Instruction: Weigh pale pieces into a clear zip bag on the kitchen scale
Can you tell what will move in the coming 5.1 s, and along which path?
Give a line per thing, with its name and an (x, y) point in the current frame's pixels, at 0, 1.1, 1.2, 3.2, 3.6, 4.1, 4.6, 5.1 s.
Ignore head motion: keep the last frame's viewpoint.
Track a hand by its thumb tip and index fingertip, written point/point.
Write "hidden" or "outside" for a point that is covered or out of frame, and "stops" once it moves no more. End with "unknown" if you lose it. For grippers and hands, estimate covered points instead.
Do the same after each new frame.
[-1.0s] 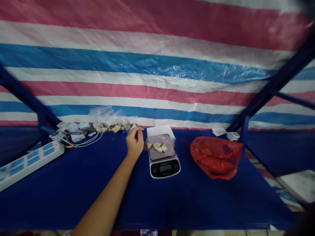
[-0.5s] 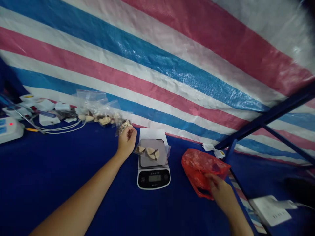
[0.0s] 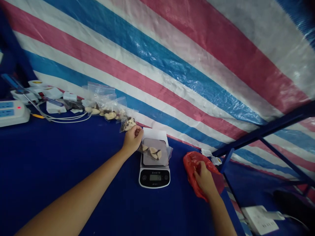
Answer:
red plastic bag: (201, 174) (209, 190) (209, 190) (210, 194) (211, 192) (213, 189) (217, 190) (220, 195)
pale wedge-shaped piece: hidden (177, 153) (158, 155) (158, 155) (158, 155) (158, 155) (158, 155) hidden
right hand: (194, 168)/(196, 165) (181, 150)/(180, 148) (182, 151)/(180, 149) (215, 207)/(211, 204) (210, 184)/(208, 172) (214, 178)/(212, 177) (201, 170)/(198, 173) (169, 140)/(174, 148)

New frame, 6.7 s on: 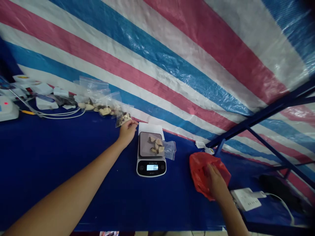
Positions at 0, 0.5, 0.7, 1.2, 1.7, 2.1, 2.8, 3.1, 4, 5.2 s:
red plastic bag: (207, 174) (197, 167) (193, 165) (193, 167) (196, 167) stops
dark-edged pale piece: hidden hidden hidden hidden (195, 164) (179, 150) (163, 150) (163, 150) (163, 150) hidden
left hand: (136, 125)/(138, 124) (136, 125)/(138, 125) (136, 125)/(137, 125) (136, 125)/(138, 125) (136, 126)/(138, 125) (138, 126)/(140, 126) (139, 126)/(139, 125) (138, 125)/(139, 124) (140, 127)/(140, 126) (154, 149)/(159, 142)
right hand: (210, 173)/(204, 162) (196, 157)/(194, 151) (192, 153)/(191, 150) (188, 155)/(185, 154) (193, 167)/(193, 162) (177, 149)/(181, 148) (178, 144)/(184, 153) (180, 144)/(187, 154) (182, 143)/(185, 153) (162, 153)/(162, 149)

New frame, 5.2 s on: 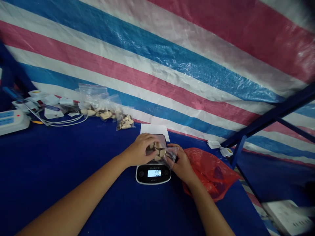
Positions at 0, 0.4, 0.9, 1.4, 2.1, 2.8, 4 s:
clear zip bag with pale pieces: (163, 153) (163, 150) (164, 150) (167, 152) (164, 153) (154, 145) (154, 145)
left hand: (155, 152)/(160, 144) (159, 144)/(159, 139) (157, 134)/(157, 133) (163, 158)/(165, 139) (162, 148)/(163, 143) (137, 126)/(138, 129) (140, 129)/(140, 133)
right hand: (165, 157)/(165, 152) (171, 150)/(169, 149) (173, 150)/(169, 148) (176, 149)/(170, 148) (175, 153)/(173, 156) (214, 184)/(208, 183) unknown

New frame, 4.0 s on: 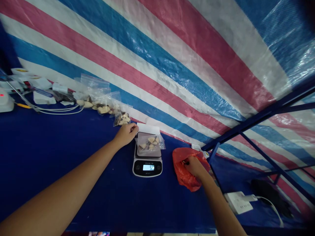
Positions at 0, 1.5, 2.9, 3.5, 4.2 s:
left hand: (139, 128)/(138, 131) (138, 127)/(137, 131) (141, 128)/(139, 123) stops

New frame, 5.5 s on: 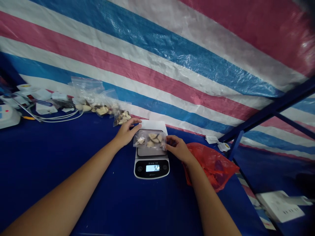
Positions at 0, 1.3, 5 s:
left hand: (142, 125)/(142, 123) (140, 121)/(140, 123) (186, 188)/(192, 170)
right hand: (163, 145)/(164, 140) (209, 166)/(210, 169) (192, 154)/(194, 166)

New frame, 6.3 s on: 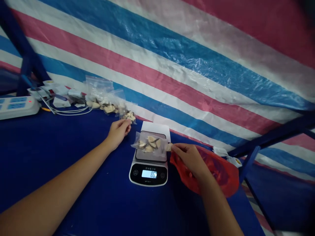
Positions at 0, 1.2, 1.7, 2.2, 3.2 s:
pale chunk: (168, 147) (160, 151) (160, 151) (160, 150) hidden
left hand: (132, 120)/(129, 128) (129, 121)/(119, 131) (132, 122)/(123, 131) stops
right hand: (171, 146)/(168, 148) (180, 144)/(181, 155) (179, 146)/(180, 156) (162, 145)/(165, 153) (173, 130)/(177, 133)

